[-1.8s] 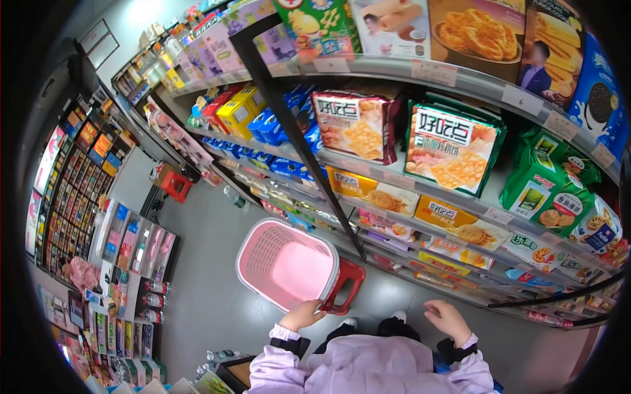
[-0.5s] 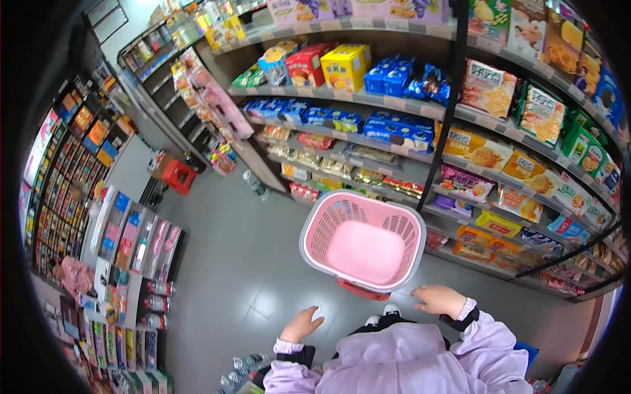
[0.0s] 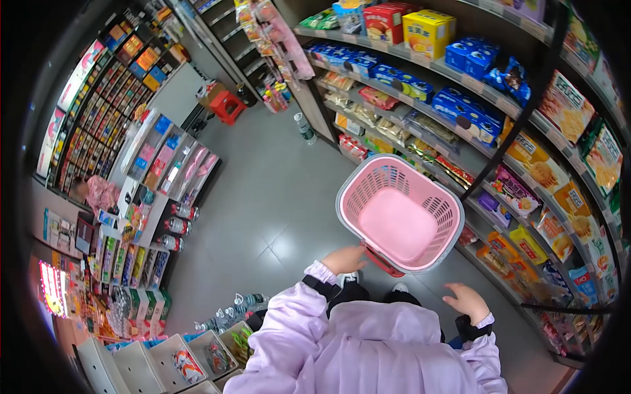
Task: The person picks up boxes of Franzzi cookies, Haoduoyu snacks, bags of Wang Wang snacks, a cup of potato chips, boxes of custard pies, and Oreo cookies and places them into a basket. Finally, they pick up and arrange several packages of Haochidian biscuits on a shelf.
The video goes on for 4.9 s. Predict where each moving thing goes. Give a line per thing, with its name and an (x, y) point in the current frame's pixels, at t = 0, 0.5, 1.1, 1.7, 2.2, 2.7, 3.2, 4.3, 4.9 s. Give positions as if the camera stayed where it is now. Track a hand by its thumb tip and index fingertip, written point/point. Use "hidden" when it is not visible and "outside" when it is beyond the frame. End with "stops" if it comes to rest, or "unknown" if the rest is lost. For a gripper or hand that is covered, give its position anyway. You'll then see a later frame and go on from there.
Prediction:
green Wang Wang snack bags: (320, 20) (320, 20) (320, 20) (320, 20) (320, 20) (320, 20) (320, 20) (324, 12) (316, 8)
left hand: (366, 263)/(365, 251) (304, 234)/(306, 225) (294, 208)/(299, 201) (324, 180)/(331, 175) (309, 147)/(313, 146) (291, 133)/(295, 132) (299, 120)/(304, 118) (315, 14)/(316, 14) (309, 11)/(312, 5)
right hand: (445, 299)/(447, 286) (377, 265)/(384, 254) (347, 240)/(358, 232) (374, 233)/(383, 226) (335, 175)/(346, 172) (311, 142)/(322, 140) (328, 141)/(340, 139) (323, 18)/(342, 13) (319, 12)/(329, 4)

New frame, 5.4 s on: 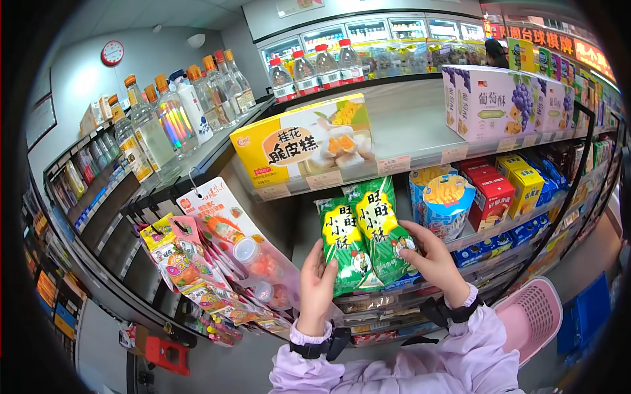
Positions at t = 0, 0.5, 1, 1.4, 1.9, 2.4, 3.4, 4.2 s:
green Wang Wang snack bags: (363, 236) (386, 261) (501, 277) (536, 308) (506, 332) (499, 332) (492, 337) (487, 333)
left hand: (336, 261)/(322, 240) (359, 304)/(341, 278) (475, 314)/(465, 286) (521, 323)/(518, 306) (502, 339)/(503, 335) (500, 342)/(498, 339) (495, 342)/(491, 342) (498, 344)/(493, 348)
right hand: (401, 253)/(401, 223) (427, 298)/(429, 267) (518, 319)/(529, 289) (543, 329)/(550, 314) (513, 342)/(516, 332) (507, 339)/(508, 331) (501, 343)/(496, 338) (492, 347)/(491, 343)

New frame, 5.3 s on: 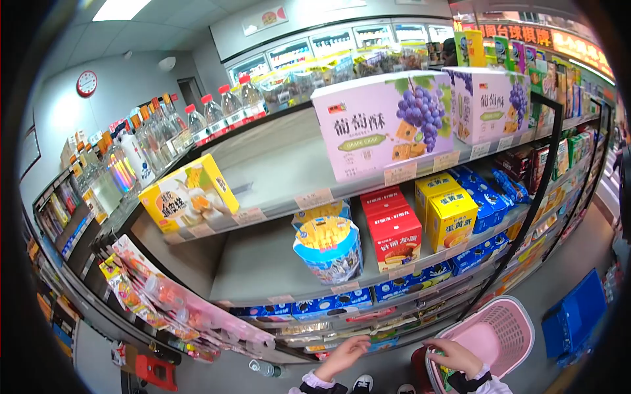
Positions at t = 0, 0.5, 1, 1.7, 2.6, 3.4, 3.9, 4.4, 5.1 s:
green Wang Wang snack bags: (445, 372) (445, 372) (445, 372) (445, 372) (445, 372) (450, 359) stops
blue potato chip cup: (329, 249) (329, 249) (329, 249) (400, 343) (472, 361) (462, 346) (457, 348) (463, 342) (468, 339)
blue potato chip cup: (319, 214) (319, 214) (319, 214) (319, 214) (319, 214) (319, 214) (319, 214) (319, 214) (322, 228)
left hand: (363, 348)/(368, 338) (313, 287)/(291, 260) (319, 281)/(300, 255) (383, 362)/(384, 334) (473, 367)/(480, 347) (465, 353)/(463, 337) (447, 360)/(449, 347) (386, 339)/(391, 327) (321, 243)/(307, 222)
right hand: (429, 357)/(426, 343) (346, 302)/(366, 265) (333, 293)/(357, 256) (409, 372)/(433, 341) (501, 348)/(501, 339) (475, 334)/(475, 333) (468, 332)/(469, 326) (460, 339)/(459, 333) (331, 247)/(357, 221)

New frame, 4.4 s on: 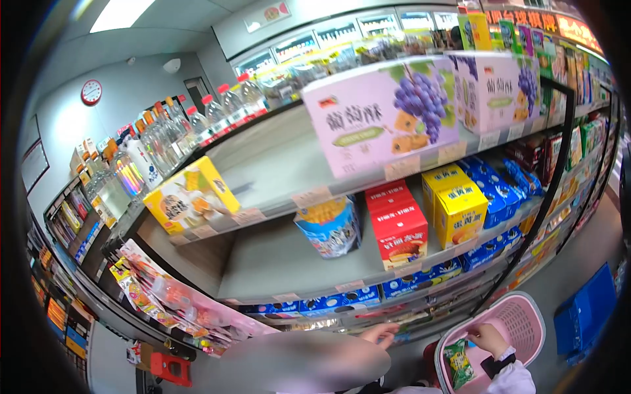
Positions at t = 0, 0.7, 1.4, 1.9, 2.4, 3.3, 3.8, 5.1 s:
blue potato chip cup: (329, 227) (326, 225) (374, 335) (474, 367) (484, 359) (478, 344) hidden (484, 347)
blue potato chip cup: (338, 202) (338, 202) (338, 202) (338, 202) (338, 202) (338, 202) (338, 202) (300, 278)
left hand: (392, 339)/(398, 326) (323, 241)/(310, 219) (370, 354)/(363, 325) (474, 373)/(484, 351) (481, 370)/(482, 351) (436, 355)/(439, 341) (318, 245)/(310, 221) (302, 306)/(281, 274)
right hand: (469, 338)/(469, 331) (334, 245)/(361, 217) (409, 347)/(426, 313) (498, 361)/(499, 348) (499, 350)/(496, 348) (481, 346)/(480, 338) (360, 311)/(358, 277) (326, 325)/(346, 281)

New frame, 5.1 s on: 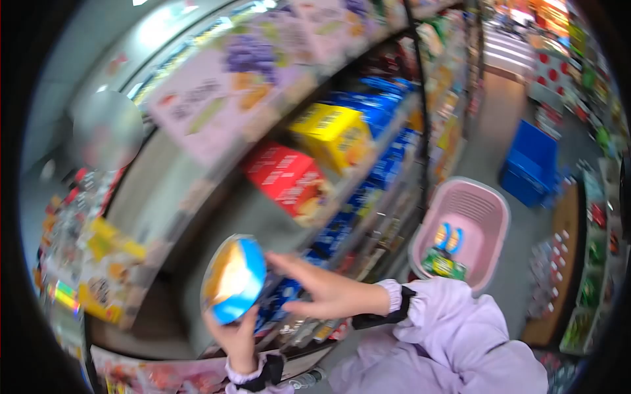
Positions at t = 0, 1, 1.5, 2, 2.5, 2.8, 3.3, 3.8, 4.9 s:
blue potato chip cup: (235, 280) (471, 244) (473, 242) (467, 244) (467, 247) (466, 246) hidden hidden hidden
pair of red Orion pie boxes: (290, 183) (290, 183) (290, 183) (290, 183) (290, 183) (290, 183) (290, 183) (286, 179) (476, 225)
left hand: (256, 305)/(218, 288) (470, 259)/(465, 240) (479, 266)/(472, 243) (470, 266)/(456, 247) (450, 273)/(439, 260) (419, 269)/(411, 258) (306, 218)/(256, 212) (308, 202)/(271, 182) (495, 261)/(478, 233)
right hand: (287, 305)/(272, 252) (478, 232)/(473, 239) (480, 239)/(479, 241) (465, 241)/(468, 240) (457, 254)/(453, 247) (458, 242)/(457, 238) (350, 209)/(347, 167) (292, 165)/(290, 160) (507, 237)/(495, 213)

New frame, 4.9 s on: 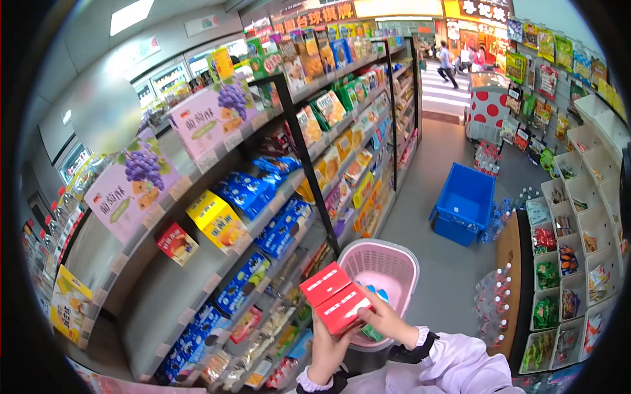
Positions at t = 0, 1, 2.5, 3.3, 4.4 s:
pair of red Orion pie boxes: (335, 297) (370, 313) (371, 267) (367, 273) (366, 275)
left hand: (355, 330)/(330, 306) (375, 334)/(364, 314) (385, 273)/(364, 270) (381, 277)/(362, 279) (377, 282)/(373, 279)
right hand: (356, 312)/(354, 286) (377, 315)/(380, 306) (386, 273)/(374, 256) (379, 272)/(370, 260) (381, 281)/(376, 273)

